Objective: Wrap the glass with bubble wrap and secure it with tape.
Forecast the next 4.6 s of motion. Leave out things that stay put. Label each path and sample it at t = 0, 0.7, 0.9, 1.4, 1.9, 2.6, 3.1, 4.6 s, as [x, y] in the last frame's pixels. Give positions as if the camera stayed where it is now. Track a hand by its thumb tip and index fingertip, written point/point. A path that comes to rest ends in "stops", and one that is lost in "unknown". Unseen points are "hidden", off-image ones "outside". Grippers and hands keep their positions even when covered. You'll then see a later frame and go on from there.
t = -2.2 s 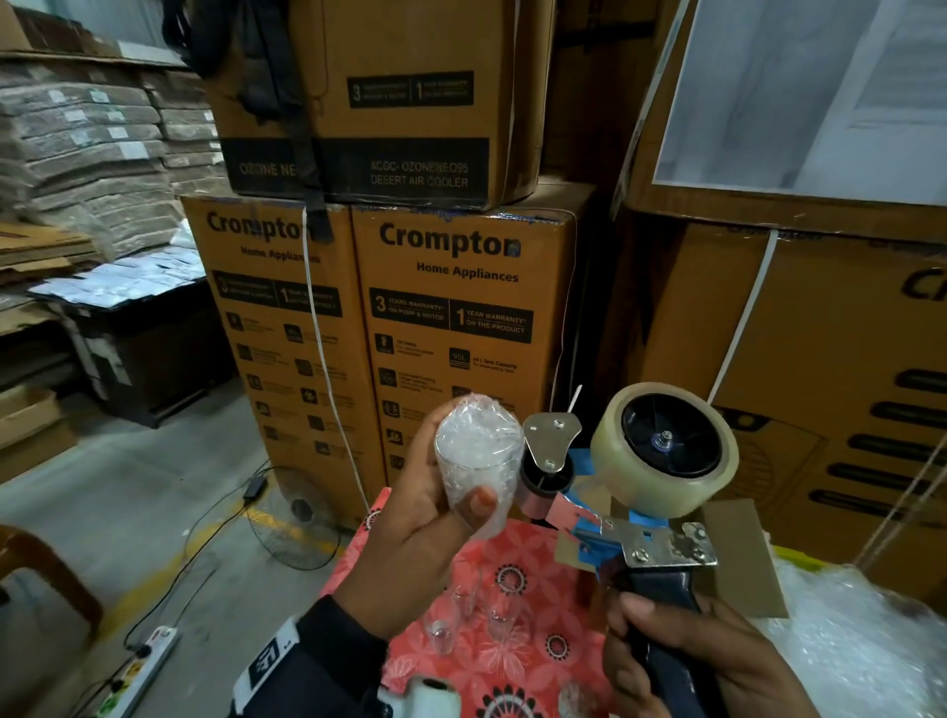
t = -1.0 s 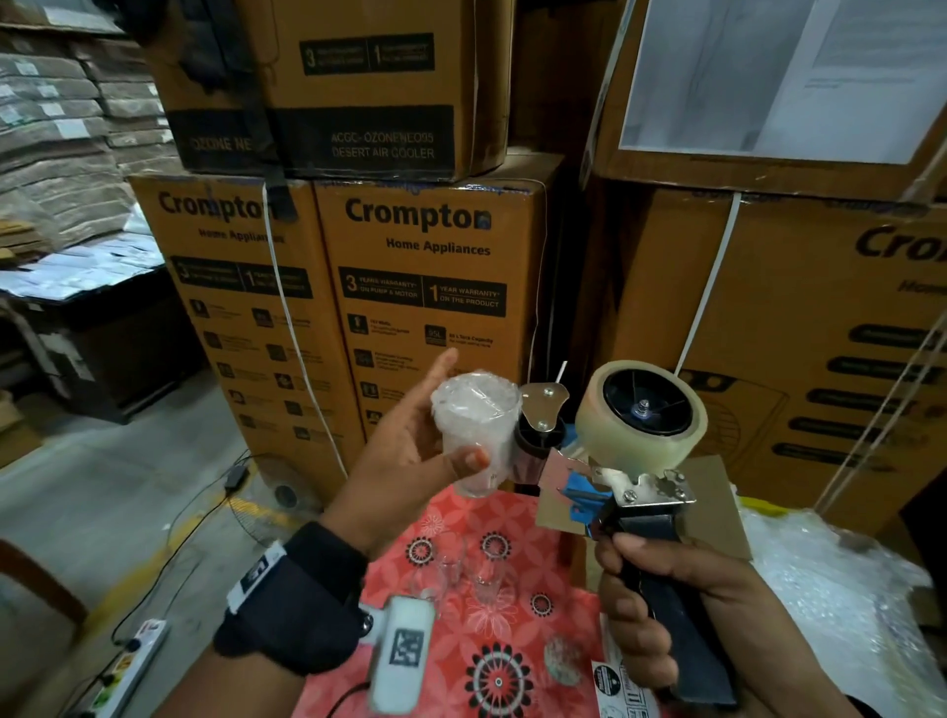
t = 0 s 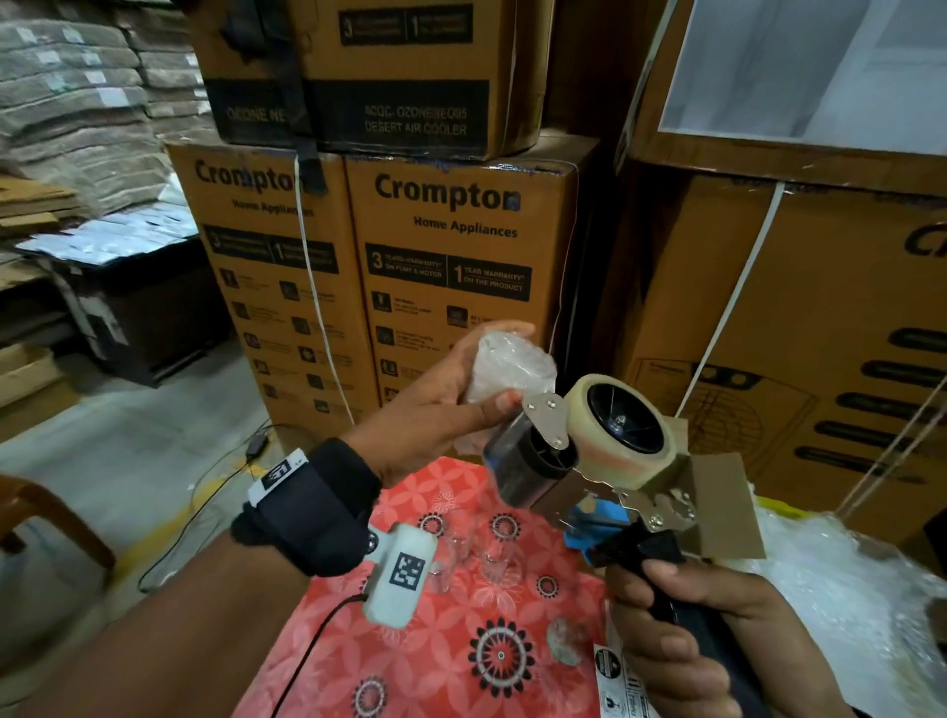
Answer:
bubble-wrapped glass: [507, 378] [462, 351] [484, 347] [504, 408] [428, 444] [302, 484] [309, 505] [296, 564]
tape dispenser gun: [607, 481] [606, 483] [602, 479] [615, 498] [609, 473] [554, 526] [515, 614] [399, 671]
left hand: [519, 396]/[524, 332] [463, 350]/[465, 302] [485, 348]/[492, 304] [523, 389]/[528, 372] [451, 422]/[448, 409] [348, 480]/[345, 455] [336, 527]/[326, 469] [289, 529]/[326, 543]
right hand: [624, 553]/[601, 564] [620, 557]/[601, 569] [610, 556]/[587, 567] [607, 560]/[567, 561] [602, 539]/[585, 540] [492, 581]/[489, 574] [478, 659]/[473, 649] [274, 636]/[301, 534]

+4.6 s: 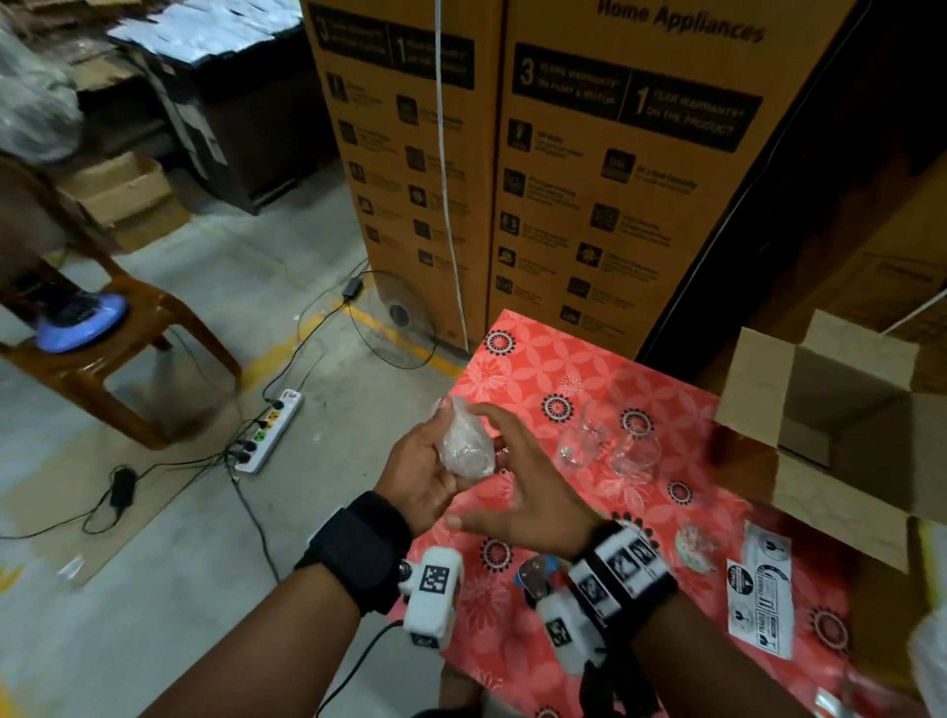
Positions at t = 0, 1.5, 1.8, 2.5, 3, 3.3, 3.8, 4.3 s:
bubble-wrapped glass: [466, 443] [454, 491] [445, 486] [446, 485] [447, 485] [447, 485] [451, 492] [459, 485]
tape dispenser gun: [539, 574] [539, 574] [539, 574] [539, 574] [539, 574] [586, 584] [533, 567] [523, 567]
left hand: [449, 400]/[479, 418] [458, 515]/[465, 475] [449, 509]/[458, 475] [482, 463]/[484, 430] [537, 479]/[546, 460] [521, 500]/[530, 500] [449, 518]/[455, 459] [456, 497]/[463, 462]
right hand: [450, 512]/[470, 411] [461, 495]/[448, 474] [443, 498]/[449, 475] [636, 505]/[631, 514] [602, 583]/[633, 579] [593, 654]/[594, 648] [513, 632]/[521, 637] [515, 645]/[519, 624]

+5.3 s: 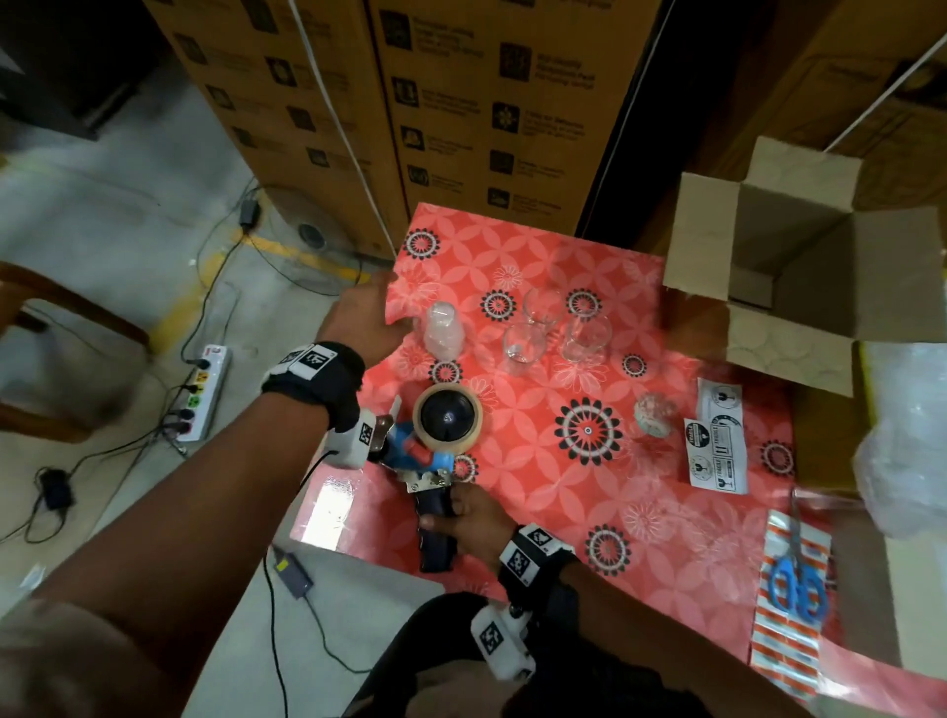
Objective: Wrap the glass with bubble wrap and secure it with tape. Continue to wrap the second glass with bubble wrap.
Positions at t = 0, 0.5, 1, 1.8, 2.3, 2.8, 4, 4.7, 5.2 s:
tape dispenser gun: [426, 456] [407, 449] stops
clear drinking glass: [519, 349] [519, 349] [523, 350] [618, 494] [628, 503] [634, 508] [588, 493] [576, 491] [578, 490]
left hand: [414, 318]/[393, 278] [393, 368]/[384, 356] [428, 403]/[428, 387] [610, 516]/[628, 461] [640, 534]/[677, 494] [674, 541]/[661, 438] [610, 553]/[578, 457] [606, 561]/[572, 476] [598, 592]/[587, 484]
right hand: [410, 522]/[434, 516] [427, 491]/[436, 501] [527, 374]/[521, 363] [619, 514]/[636, 499] [746, 529]/[766, 486] outside outside outside outside

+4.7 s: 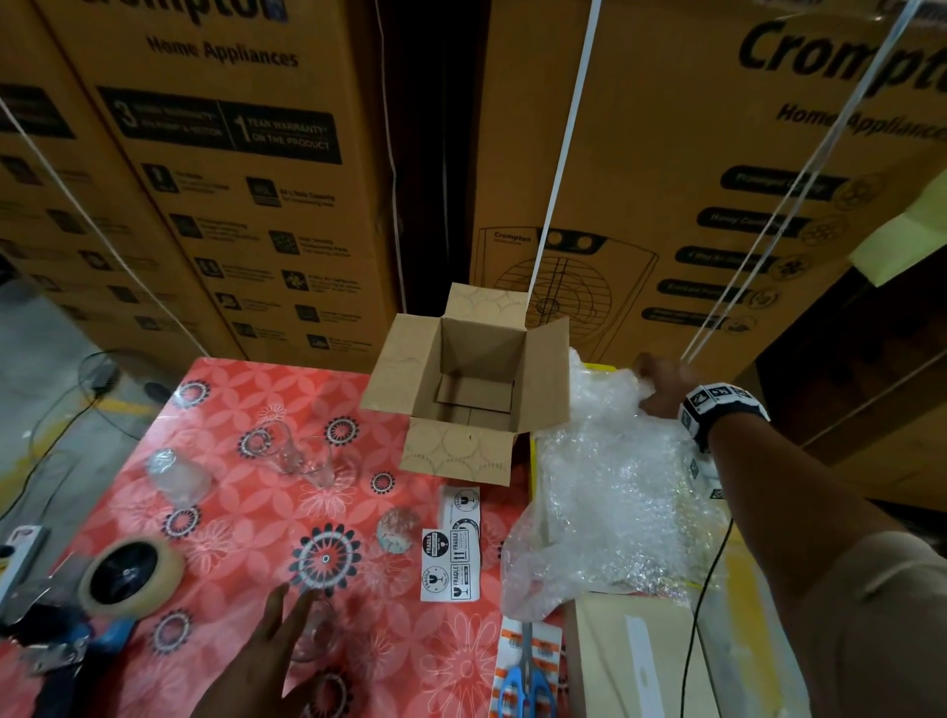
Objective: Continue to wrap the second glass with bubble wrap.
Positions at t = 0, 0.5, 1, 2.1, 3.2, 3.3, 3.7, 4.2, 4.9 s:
clear drinking glass: [314, 632] [315, 632] [316, 631] hidden hidden hidden hidden [280, 640] [280, 640]
small bubble wrap wad: [627, 385] [652, 369] [666, 339] [536, 402] [472, 411] [462, 407] [418, 416] [326, 449] [320, 497]
left hand: [317, 715]/[306, 615] outside/[317, 621] outside/[310, 604] [535, 485]/[448, 305] [467, 436]/[429, 348] [454, 431]/[415, 355] [373, 426]/[376, 387] [336, 485]/[302, 425] [253, 502]/[249, 452]
right hand: [637, 411]/[634, 378] [652, 385]/[657, 345] [682, 316]/[687, 317] [541, 426]/[539, 394] [500, 402]/[523, 364] [490, 405]/[501, 371] [429, 417]/[428, 402] [346, 457]/[357, 434] [317, 507]/[316, 471]

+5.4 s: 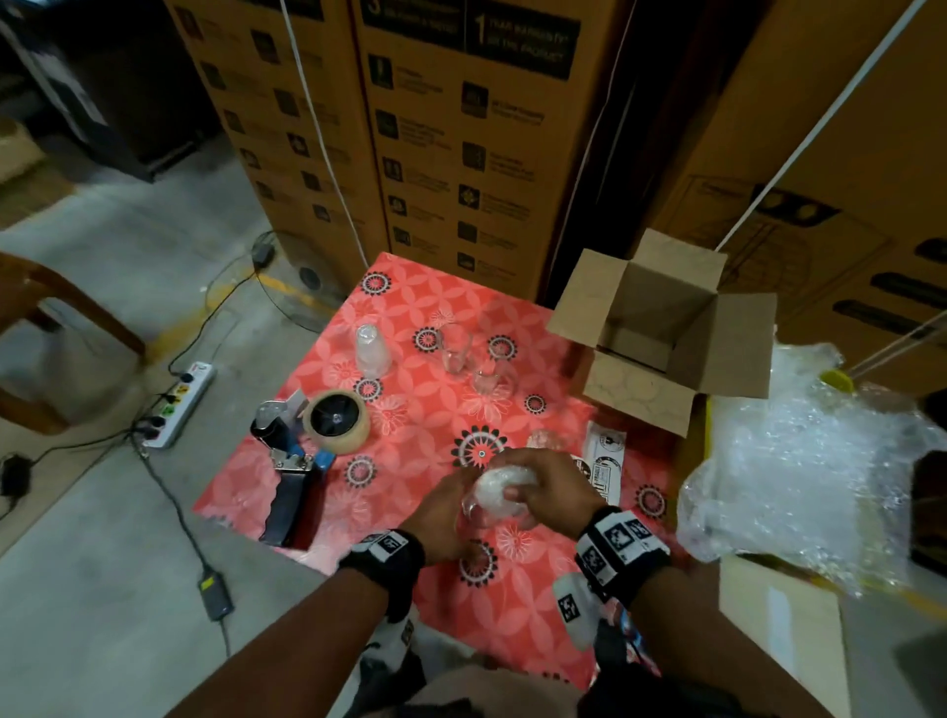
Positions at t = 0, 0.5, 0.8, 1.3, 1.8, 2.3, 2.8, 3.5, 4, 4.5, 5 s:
clear drinking glass: [482, 508] [497, 468] [511, 433] [527, 395] [544, 351] [521, 361] [536, 360] [517, 352] [553, 328] [609, 343] [683, 393]
small bubble wrap wad: [505, 487] [522, 451] [534, 414] [551, 370] [569, 331] [534, 344] [548, 344] [518, 326] [563, 281] [622, 306] [695, 372]
left hand: [486, 540]/[494, 475] [523, 489]/[514, 441] [534, 450]/[521, 394] [539, 420]/[518, 364] [553, 379]/[539, 307] [583, 384]/[531, 289] [581, 381]/[543, 288] [565, 325]/[534, 307] [547, 232]/[560, 221] [608, 251]/[619, 253] [701, 305]/[699, 343]
right hand: [507, 494]/[486, 469] [536, 457]/[503, 447] [523, 411]/[503, 408] [519, 366]/[536, 345] [578, 343]/[543, 283] [563, 356]/[506, 279] [589, 337]/[576, 328] [547, 314]/[538, 310] [559, 348]/[603, 268] [579, 356]/[723, 277] [648, 386]/[746, 333]

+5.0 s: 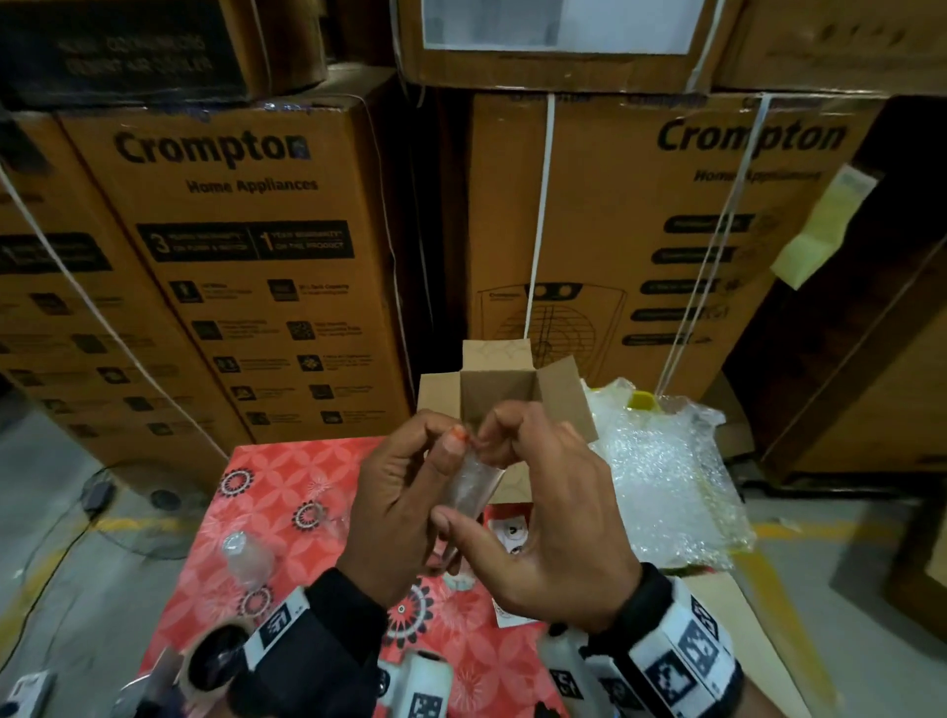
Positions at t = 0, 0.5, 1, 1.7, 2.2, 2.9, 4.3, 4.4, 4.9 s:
clear drinking glass: [460, 506] [539, 524] [555, 523] [523, 518] [525, 500] [509, 516] [388, 467] [371, 467] [340, 470]
small bubble wrap wad: [471, 481] [544, 503] [564, 499] [527, 489] [527, 481] [512, 503] [388, 458] [372, 458] [339, 461]
bubble wrap sheet: [663, 486] [663, 486] [663, 486] [635, 498] [656, 490] [626, 536] [457, 493] [441, 496] [430, 508]
left hand: [453, 432]/[472, 454] [531, 446]/[552, 478] [546, 463]/[558, 466] [496, 454]/[521, 470] [577, 490]/[530, 468] [558, 519]/[517, 488] [437, 439]/[429, 435] [419, 439]/[413, 437] [391, 448]/[379, 440]
right hand: [440, 510]/[486, 441] [547, 512]/[566, 477] [691, 471]/[708, 460] [671, 504]/[690, 498] [710, 443]/[717, 427] [626, 590]/[632, 539] [447, 449]/[453, 410] [427, 453]/[435, 411] [397, 436]/[412, 388]

